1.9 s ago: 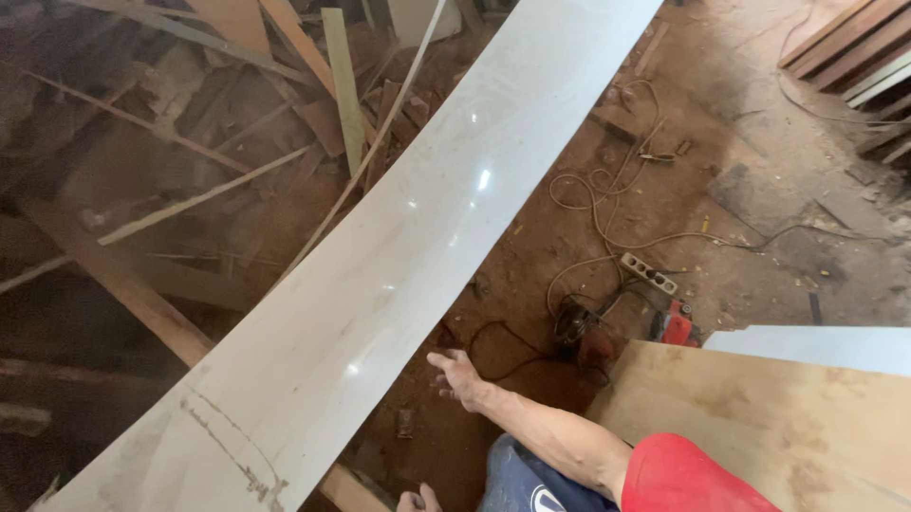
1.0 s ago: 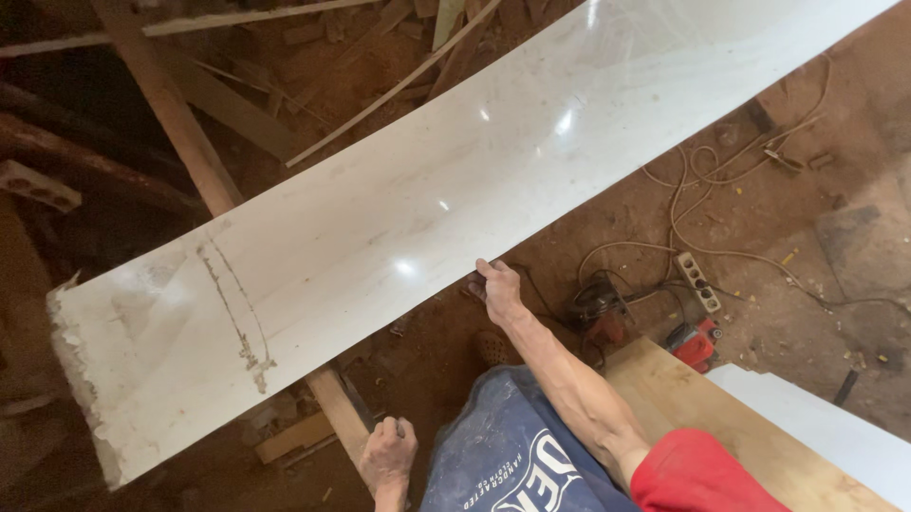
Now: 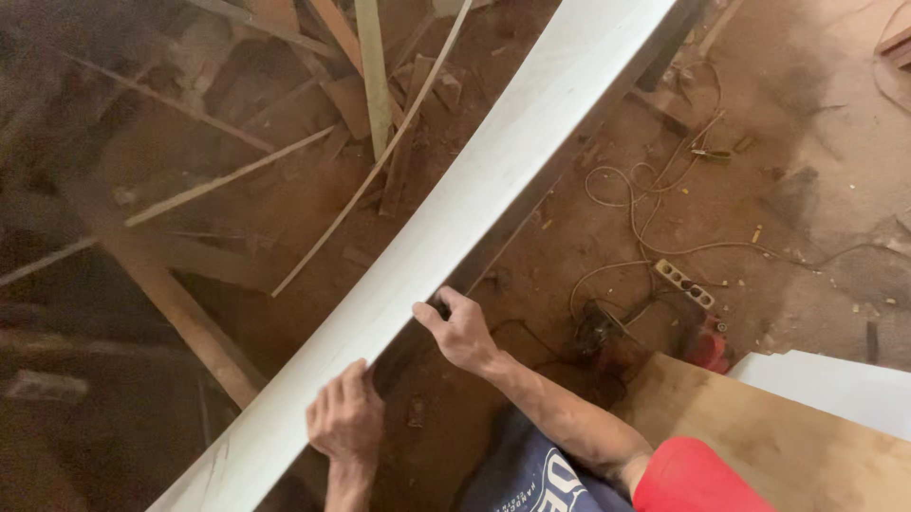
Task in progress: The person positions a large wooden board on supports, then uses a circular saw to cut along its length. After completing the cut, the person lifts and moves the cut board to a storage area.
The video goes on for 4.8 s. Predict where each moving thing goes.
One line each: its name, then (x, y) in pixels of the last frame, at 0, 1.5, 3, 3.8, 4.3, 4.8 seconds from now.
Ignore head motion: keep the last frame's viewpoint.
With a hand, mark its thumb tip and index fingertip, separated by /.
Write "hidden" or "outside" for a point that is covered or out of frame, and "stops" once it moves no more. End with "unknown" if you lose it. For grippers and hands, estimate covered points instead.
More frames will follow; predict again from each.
long thin plywood panel with one white laminated face: (434, 242) (382, 215) (405, 179) (129, 305) outside outside
left hand: (366, 361)/(354, 360) (280, 279)/(269, 281) (320, 199)/(298, 211) outside outside outside
right hand: (419, 308)/(423, 310) (430, 278)/(437, 280) (498, 158)/(514, 156) (253, 198)/(261, 190) (57, 459)/(58, 408) outside

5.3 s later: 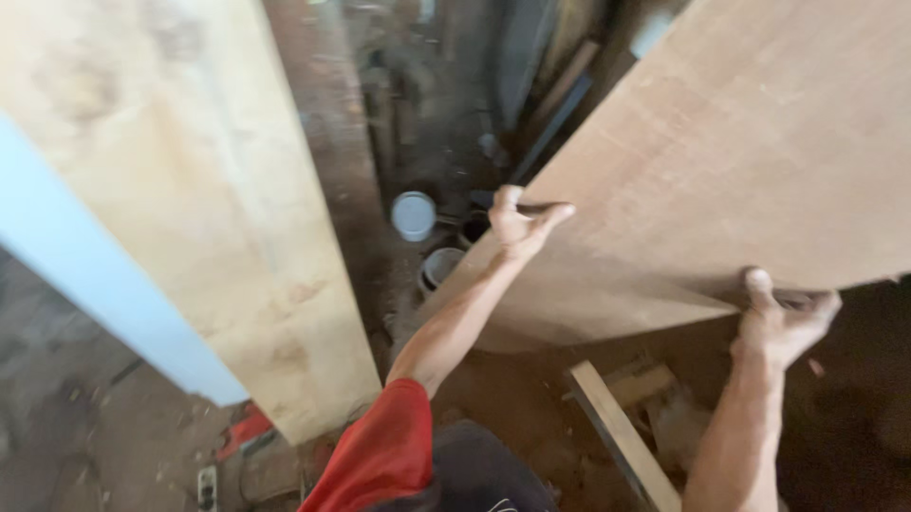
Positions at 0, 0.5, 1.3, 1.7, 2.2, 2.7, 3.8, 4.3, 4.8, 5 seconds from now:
long thin plywood panel with one white laminated face: (697, 178) (612, 54) (660, 12) (780, 95) outside outside outside (698, 99) (686, 124) (696, 109)
left hand: (569, 206)/(533, 193) (487, 178)/(470, 171) (531, 174)/(515, 161) (604, 187)/(581, 179) (700, 185)/(677, 168) (718, 152)/(695, 138) (671, 62)/(645, 56) (655, 86)/(633, 66) (630, 207)/(608, 203) (594, 237)/(574, 239)
right hand: (752, 268)/(815, 268) (633, 177)/(668, 175) (686, 170)/(708, 171) (753, 228)/(774, 232) (828, 262)/(847, 274) (850, 202)/(864, 217) (791, 58)/(805, 64) unknown

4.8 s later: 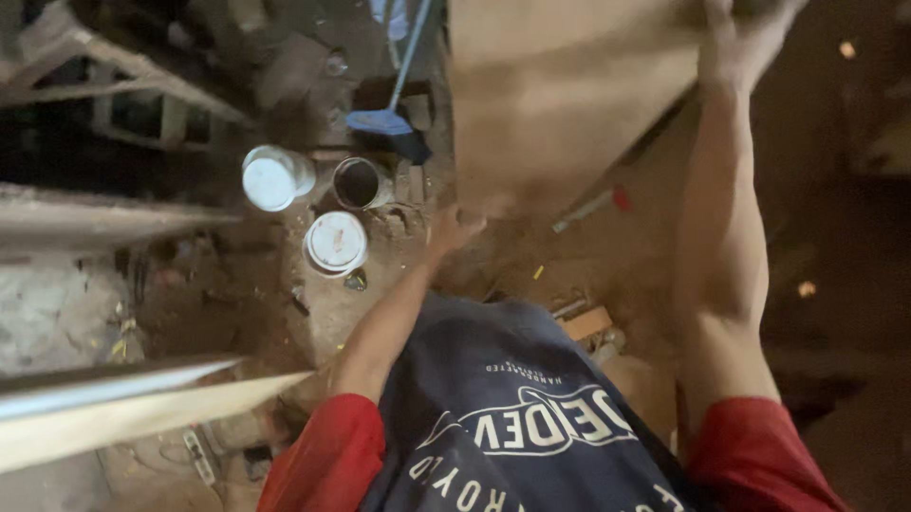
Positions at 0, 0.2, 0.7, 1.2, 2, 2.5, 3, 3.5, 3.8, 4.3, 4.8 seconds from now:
long thin plywood panel with one white laminated face: (562, 78) (580, 42) (529, 123) hidden hidden hidden hidden hidden hidden hidden hidden
thick pale yellowish wooden board: (107, 424) (107, 424) (107, 424) (107, 424) (107, 424) (107, 424) outside outside outside outside outside
left hand: (485, 222)/(463, 205) (444, 262)/(424, 259) (390, 289)/(387, 287) (330, 333)/(334, 338) (203, 402)/(209, 400) (33, 469)/(34, 466) outside outside outside outside outside
right hand: outside (648, 66)/(720, 39) (459, 213)/(481, 191) (347, 277)/(350, 259) (197, 360)/(204, 357) outside outside outside outside outside outside

